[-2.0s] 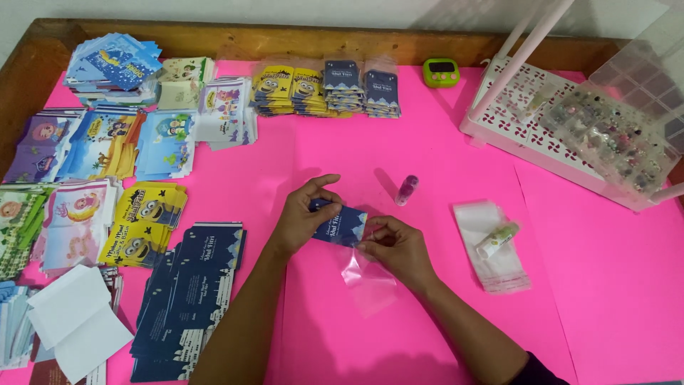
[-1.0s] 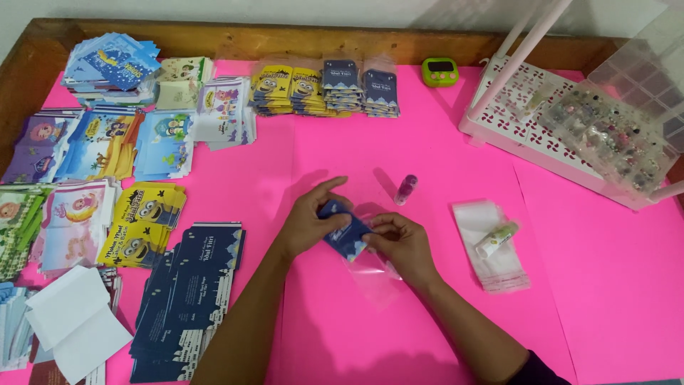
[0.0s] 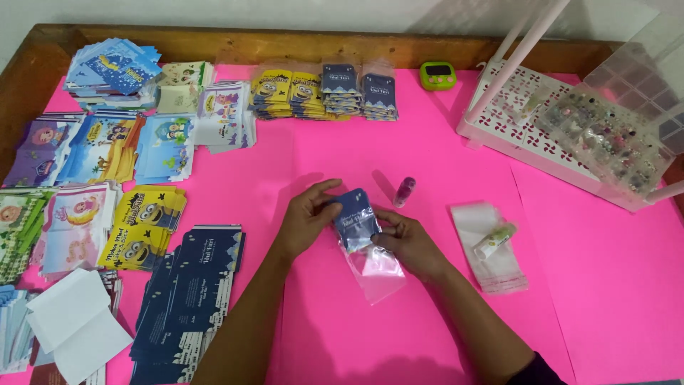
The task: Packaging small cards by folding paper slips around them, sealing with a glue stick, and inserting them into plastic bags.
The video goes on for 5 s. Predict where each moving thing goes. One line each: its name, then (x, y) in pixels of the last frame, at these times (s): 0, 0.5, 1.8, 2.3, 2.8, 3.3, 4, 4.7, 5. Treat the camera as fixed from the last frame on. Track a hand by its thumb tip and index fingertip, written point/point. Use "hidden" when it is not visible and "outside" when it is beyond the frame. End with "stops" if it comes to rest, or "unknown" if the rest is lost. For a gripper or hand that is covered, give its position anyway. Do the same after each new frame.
navy Idul Fitri card envelope: (356, 219) (360, 214) (365, 236) (363, 232) (364, 232) (366, 243) (370, 247) (366, 243) (365, 242)
clear plastic bag: (371, 260) (367, 248) (369, 252) (367, 244) (368, 242) (368, 243) (370, 241) (365, 235) (363, 233)
left hand: (338, 208)/(339, 183) (335, 205)/(340, 187) (353, 227)/(351, 210) (345, 211)/(343, 205) (353, 219)/(350, 204) (352, 220)/(353, 215) (354, 228)/(355, 218) stops
right hand: (368, 239)/(363, 209) (369, 234)/(372, 196) (371, 236)/(373, 200) (365, 248)/(362, 222) (364, 251)/(362, 226) (366, 251)/(362, 227) (366, 238)/(364, 210) (363, 241)/(364, 230) (363, 241)/(363, 226)

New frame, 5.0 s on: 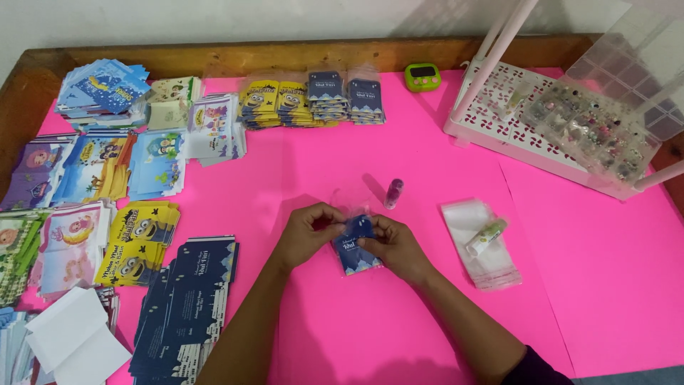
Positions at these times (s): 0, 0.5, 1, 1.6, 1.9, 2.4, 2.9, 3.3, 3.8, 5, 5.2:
navy Idul Fitri card envelope: (356, 245) (345, 229) (347, 235) (346, 228) (357, 235) (425, 106) (381, 95) (364, 93) stops
clear plastic bag: (354, 236) (343, 221) (344, 227) (341, 217) (353, 233) (427, 94) (382, 90) (364, 89) stops
navy Idul Fitri card envelope: (198, 290) (198, 290) (198, 290) (198, 290) (198, 290) (198, 290) (198, 290) (198, 290) (198, 290) (213, 261) (216, 244)
left hand: (345, 230)/(346, 218) (329, 212)/(328, 200) (335, 216)/(335, 212) (317, 201)/(316, 190) (300, 190)/(314, 184) (298, 189)/(313, 184) (300, 190)/(314, 185) (300, 190)/(314, 185) (305, 192)/(318, 186) (333, 214)/(338, 208) (337, 212)/(342, 207)
right hand: (354, 244)/(353, 229) (360, 234)/(355, 228) (359, 239)/(354, 231) (359, 236)/(355, 229) (371, 240)/(370, 234) (433, 133)/(434, 126) (394, 101)/(401, 95) (376, 101)/(381, 94) (417, 78)/(418, 77) (221, 252)/(224, 215) (230, 235)/(231, 193)

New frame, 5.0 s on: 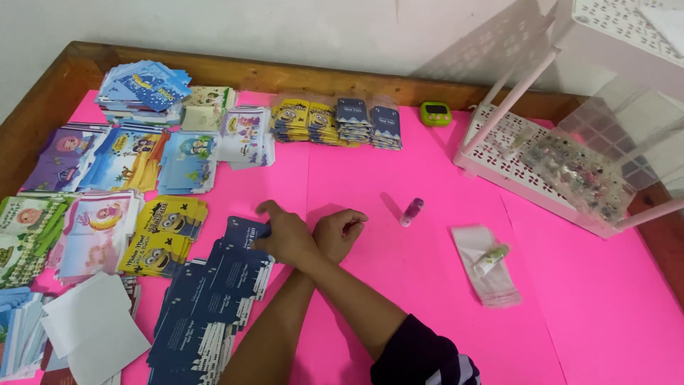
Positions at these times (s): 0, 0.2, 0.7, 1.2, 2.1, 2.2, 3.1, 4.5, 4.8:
navy Idul Fitri card envelope: (242, 259) (252, 241) (356, 212) (365, 221) (363, 231) stops
purple glue stick: (411, 212) (411, 212) (411, 212) (411, 212) (415, 213) (414, 213) (406, 226) (398, 242) (399, 248)
left hand: (360, 225)/(366, 219) (363, 223)/(369, 219) (341, 214)/(341, 212) (323, 192)/(333, 178) (374, 258)/(379, 238) (380, 261)/(382, 244) (384, 265)/(380, 209) stops
right hand: (254, 250)/(258, 215) (268, 234)/(272, 194) (378, 226)/(393, 206) (382, 242)/(385, 236) (409, 228)/(431, 207) (409, 226)/(426, 209) (405, 233)/(426, 214) (399, 251)/(403, 230) (401, 258)/(404, 239)

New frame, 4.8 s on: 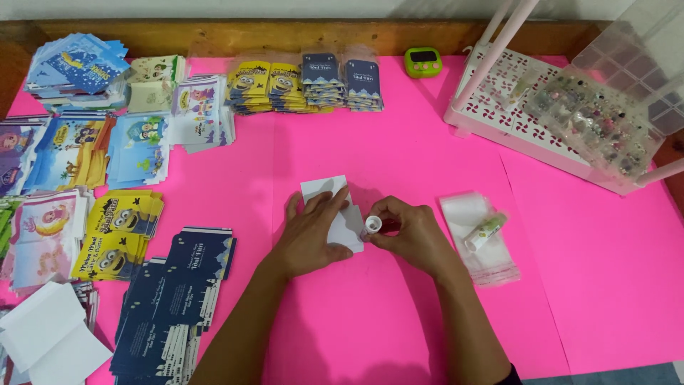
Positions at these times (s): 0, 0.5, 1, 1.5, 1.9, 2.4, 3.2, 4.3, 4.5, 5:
purple glue stick: (370, 228) (371, 225) (335, 242) (331, 245) (349, 239) (363, 236) (393, 194) (399, 198) stops
left hand: (352, 252)/(347, 186) (319, 237)/(332, 181) (322, 239)/(327, 178) (322, 239)/(327, 179) (322, 235)/(327, 183) (321, 236)/(331, 187) (340, 251)/(341, 196) (337, 246)/(343, 220) (336, 245)/(344, 221) (341, 244)/(345, 209)
right hand: (368, 241)/(371, 219) (370, 241)/(373, 219) (333, 253)/(337, 227) (332, 257)/(332, 232) (348, 252)/(346, 228) (363, 252)/(359, 229) (396, 211)/(397, 175) (382, 245)/(369, 227) (381, 248)/(364, 229) (369, 242)/(350, 220)

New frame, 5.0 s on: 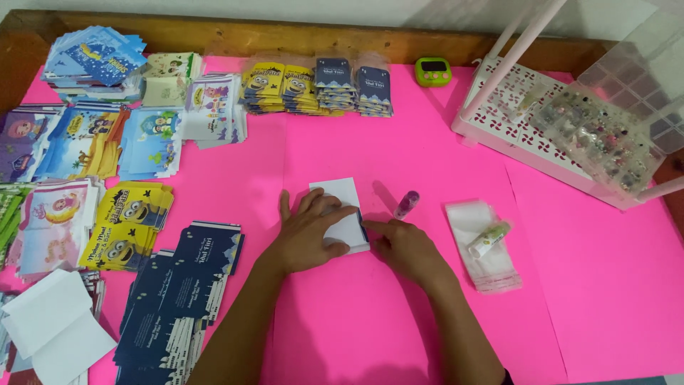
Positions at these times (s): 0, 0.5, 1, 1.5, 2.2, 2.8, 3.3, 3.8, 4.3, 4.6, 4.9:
navy Idul Fitri card envelope: (340, 217) (342, 216) (342, 215) (339, 212) (339, 214) (338, 214) (337, 215) (339, 229) stops
left hand: (348, 246)/(353, 212) (368, 240)/(361, 217) (368, 263)/(360, 219) (349, 246)/(353, 217) (348, 238)/(351, 214) (335, 249)/(338, 196) (331, 201)/(316, 176) (328, 231)/(335, 224) (331, 231)/(332, 230) (333, 218)/(332, 209) (333, 217)/(332, 214)
right hand: (374, 245)/(357, 223) (368, 235)/(358, 229) (373, 238)/(366, 232) (371, 239)/(368, 234) (366, 239)/(367, 233) (367, 240)/(367, 233) (363, 240)/(359, 223) (366, 242)/(367, 226) (370, 247)/(367, 232) (371, 241)/(364, 226) (369, 242)/(362, 210)

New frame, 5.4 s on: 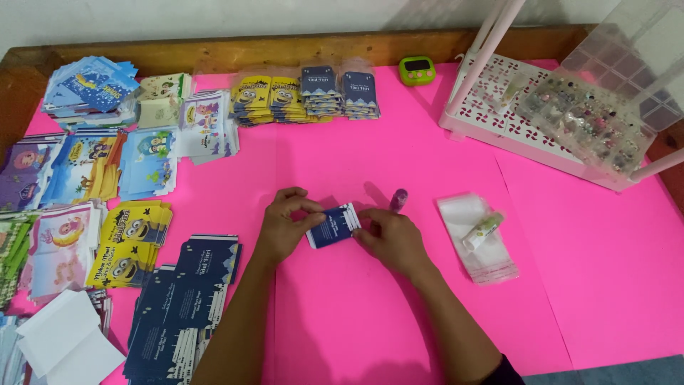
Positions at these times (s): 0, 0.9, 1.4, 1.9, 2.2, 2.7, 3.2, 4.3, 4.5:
navy Idul Fitri card envelope: (332, 226) (332, 210) (338, 219) (339, 206) (341, 209) (338, 215) stops
left hand: (324, 218)/(320, 209) (314, 213)/(305, 175) (321, 214)/(314, 177) (325, 218)/(312, 175) (334, 225)/(327, 182) (341, 222)/(344, 219) (348, 235)/(355, 221) (356, 240)/(357, 215) (355, 240)/(358, 214)
right hand: (358, 234)/(357, 218) (360, 219)/(356, 207) (349, 216)/(345, 216) (348, 227)/(346, 222) (352, 231)/(357, 211) (351, 232)/(351, 217) (358, 243)/(366, 234) (459, 209)/(464, 204) (465, 204)/(468, 199)

